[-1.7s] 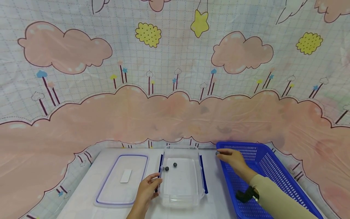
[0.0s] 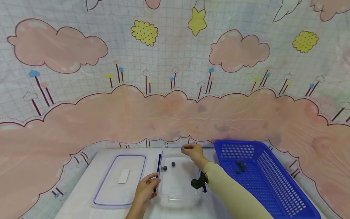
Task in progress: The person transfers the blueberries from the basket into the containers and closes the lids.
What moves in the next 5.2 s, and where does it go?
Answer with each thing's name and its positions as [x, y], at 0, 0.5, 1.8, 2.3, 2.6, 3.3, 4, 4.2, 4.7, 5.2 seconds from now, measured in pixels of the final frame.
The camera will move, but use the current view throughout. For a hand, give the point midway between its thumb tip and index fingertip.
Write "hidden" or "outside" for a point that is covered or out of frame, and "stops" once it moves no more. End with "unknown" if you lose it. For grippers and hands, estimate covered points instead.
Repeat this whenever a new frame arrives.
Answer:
blueberry: [183, 148] [179, 156] [177, 165] stops
right hand: [178, 149] [175, 155] [175, 162] [223, 137] [243, 144] [242, 161] stops

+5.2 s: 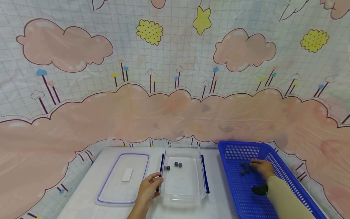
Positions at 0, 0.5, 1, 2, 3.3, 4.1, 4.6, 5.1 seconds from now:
blueberry: [251, 164] [248, 160] [241, 159] [227, 156] [205, 155] [191, 156] [188, 153] [185, 151]
right hand: [247, 163] [244, 159] [237, 157] [223, 156] [201, 155] [188, 156] [184, 153] [181, 151]

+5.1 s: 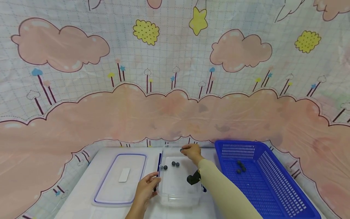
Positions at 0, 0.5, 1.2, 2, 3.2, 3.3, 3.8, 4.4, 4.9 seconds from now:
blueberry: [182, 150] [179, 156] [178, 160] stops
right hand: [178, 150] [175, 156] [175, 160] [175, 153] [243, 151] [243, 154] [239, 162] stops

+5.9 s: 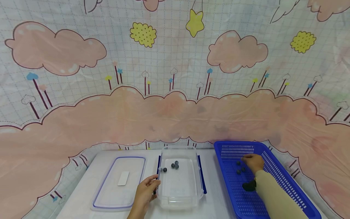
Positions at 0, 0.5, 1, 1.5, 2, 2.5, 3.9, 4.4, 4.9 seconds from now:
blueberry: [242, 159] [239, 156] [234, 156] [229, 156] [225, 158] [220, 157] [199, 158] [192, 162] [183, 160]
right hand: [240, 158] [236, 156] [230, 154] [225, 156] [221, 157] [215, 157] [196, 158] [188, 161] [180, 160]

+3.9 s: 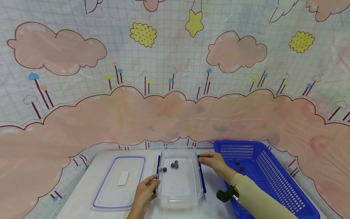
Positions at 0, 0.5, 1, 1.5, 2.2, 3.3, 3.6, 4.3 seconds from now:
blueberry: [199, 158] [191, 161] [182, 159] [177, 158] [178, 164] stops
right hand: [196, 158] [188, 161] [179, 159] [174, 158] [175, 164] [200, 138] [227, 138] [237, 158]

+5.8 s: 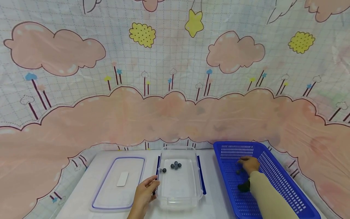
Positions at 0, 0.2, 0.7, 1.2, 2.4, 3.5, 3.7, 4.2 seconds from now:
blueberry: [240, 162] [242, 158] [237, 154] [228, 155] [216, 159] [199, 156] [195, 156] [184, 157]
right hand: [236, 160] [238, 157] [233, 153] [223, 155] [211, 159] [195, 156] [191, 156] [180, 157]

